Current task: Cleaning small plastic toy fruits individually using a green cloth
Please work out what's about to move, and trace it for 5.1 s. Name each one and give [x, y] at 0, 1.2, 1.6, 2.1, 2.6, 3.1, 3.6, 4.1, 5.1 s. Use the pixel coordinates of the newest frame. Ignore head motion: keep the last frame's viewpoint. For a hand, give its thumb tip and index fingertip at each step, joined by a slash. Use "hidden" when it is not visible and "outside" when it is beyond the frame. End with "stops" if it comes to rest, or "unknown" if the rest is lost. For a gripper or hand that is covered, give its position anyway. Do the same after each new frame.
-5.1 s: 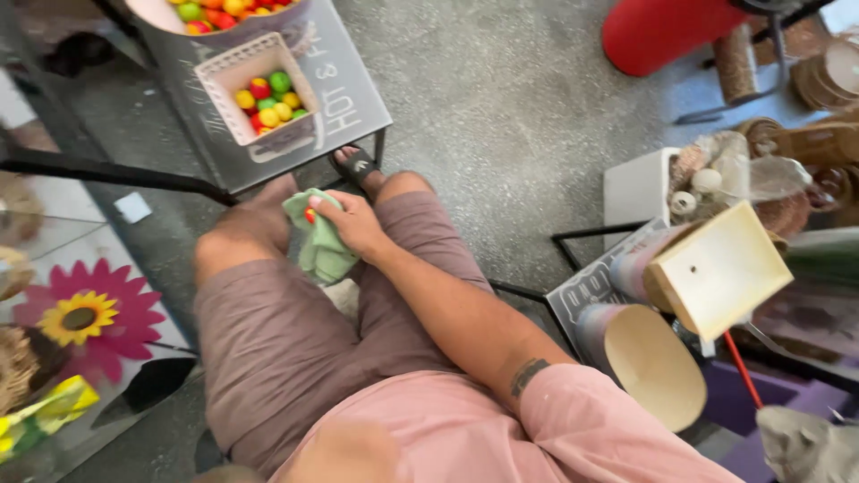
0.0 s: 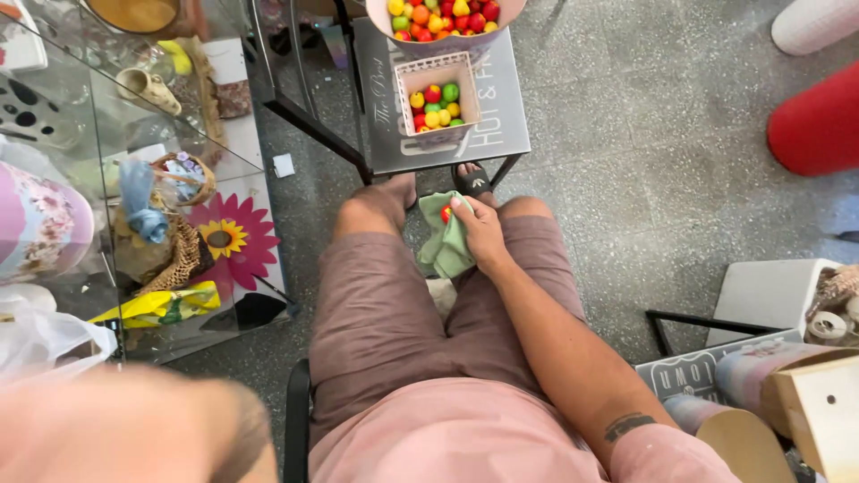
green cloth: [444, 239] [443, 229] [442, 232] [441, 230] [437, 232] [433, 224] [437, 225] [438, 231] [444, 232]
red and yellow toy apple: [446, 213] [435, 212] [436, 213] [433, 215] [432, 215] [424, 204] [425, 205] [426, 204] [432, 214]
left hand: [251, 428]/[159, 424] [435, 212]/[431, 204] [436, 205]/[437, 212] [434, 206]/[439, 216] [433, 211]/[431, 214] [430, 206]/[427, 205] [432, 208]/[430, 206] [431, 209]/[431, 195] [441, 225]/[439, 200]
right hand: [452, 200]/[447, 209] [446, 194]/[442, 194] [438, 203]/[440, 200] [438, 201]/[445, 208] [438, 199]/[440, 209] [431, 208]/[430, 194] [431, 208]/[434, 196] [434, 210]/[436, 197] [442, 204]/[442, 196]

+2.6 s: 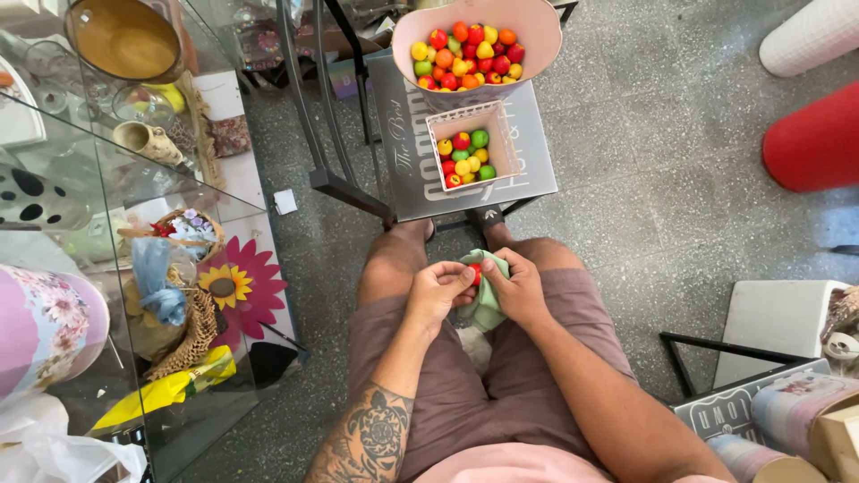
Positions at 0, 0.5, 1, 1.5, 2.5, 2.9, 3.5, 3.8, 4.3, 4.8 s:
green cloth: [483, 295] [481, 288] [485, 289] [482, 292] [487, 292] [486, 294] [486, 293] [488, 276] stops
left hand: [473, 269]/[468, 268] [470, 264]/[463, 260] [471, 265]/[466, 260] [471, 266]/[468, 250] [480, 282]/[477, 255] [477, 283]/[473, 257] [473, 266]/[470, 248] [471, 265]/[467, 261] stops
right hand: [483, 261]/[485, 270] [478, 272]/[475, 255] [478, 272]/[479, 257] [478, 271]/[477, 255] [484, 262]/[483, 254] [483, 267]/[482, 256] [480, 267]/[483, 254] [476, 277]/[483, 260] [471, 283]/[486, 255] [466, 290]/[481, 259]

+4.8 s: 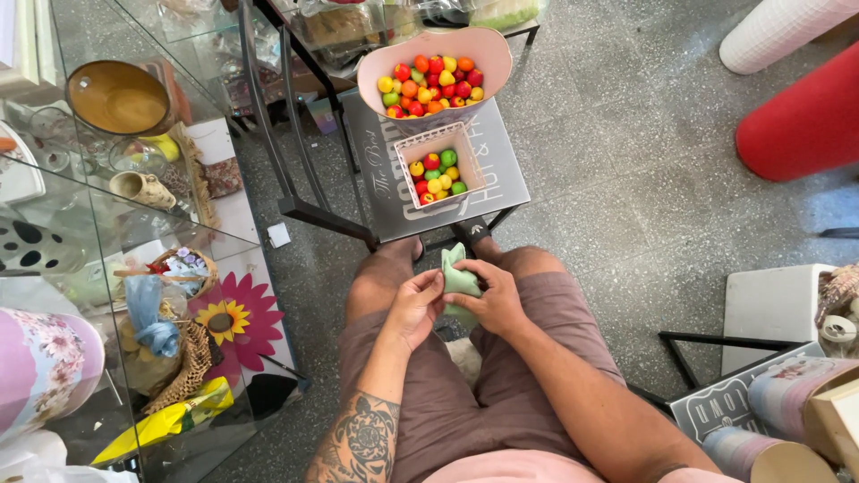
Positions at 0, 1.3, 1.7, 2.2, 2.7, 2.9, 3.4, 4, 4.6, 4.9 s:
red and yellow toy apple: hidden [444, 278] [443, 276] [444, 277] [446, 279] [447, 276] [446, 276] [445, 276] [435, 205] [446, 169]
left hand: [442, 275]/[445, 269] [441, 274]/[447, 268] [442, 275]/[446, 268] [442, 277]/[445, 272] [440, 275]/[447, 270] [440, 275]/[447, 271] [446, 278]/[450, 274] [435, 274]/[443, 269] [436, 218]/[418, 195] [446, 179]/[440, 166]
right hand: [442, 297]/[454, 266] [448, 294]/[457, 263] [448, 292]/[457, 262] [445, 297]/[454, 264] [452, 289]/[459, 269] [452, 285]/[458, 269] [444, 298]/[456, 267] [459, 271]/[465, 273] [469, 257]/[468, 267] [469, 259]/[470, 268]

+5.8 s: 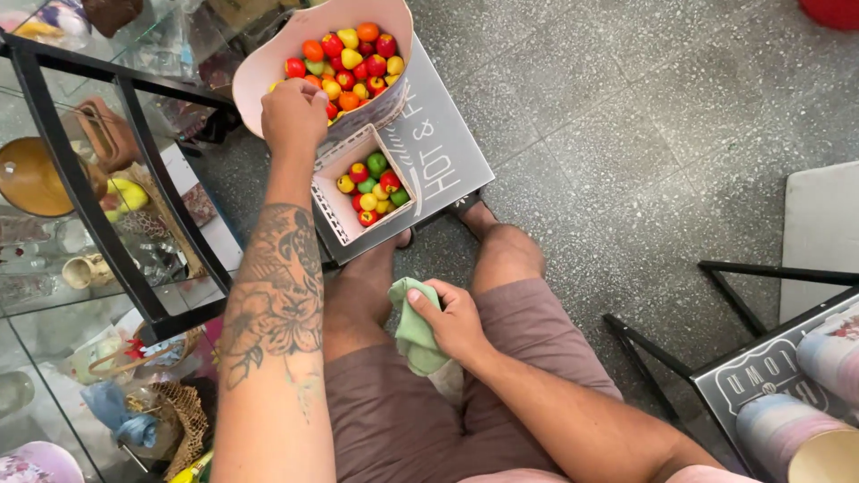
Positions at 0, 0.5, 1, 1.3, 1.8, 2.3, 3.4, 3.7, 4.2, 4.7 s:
green cloth: [417, 329] [424, 325] [417, 319] [425, 337] [442, 303] [436, 294] [448, 293] [437, 288] [448, 290] [448, 290]
red and yellow toy apple: hidden hidden [354, 250] [397, 309] [411, 292] [426, 274] [441, 285] [424, 272] [431, 270] [439, 277]
left hand: [322, 96]/[318, 95] [334, 109]/[299, 98] [362, 262]/[336, 235] [400, 315]/[388, 303] [432, 275]/[436, 273] [422, 266]/[426, 258] [442, 294]/[437, 279] [431, 283]/[417, 262] [422, 281]/[418, 268] [437, 287]/[432, 265]
right hand: [411, 292]/[415, 307] [416, 289]/[420, 303] [416, 278]/[410, 286] [406, 302]/[400, 299] [439, 286]/[435, 268] [430, 282]/[435, 261] [456, 256]/[447, 247] [437, 265]/[434, 250] [448, 253]/[444, 247] [448, 255]/[445, 248]

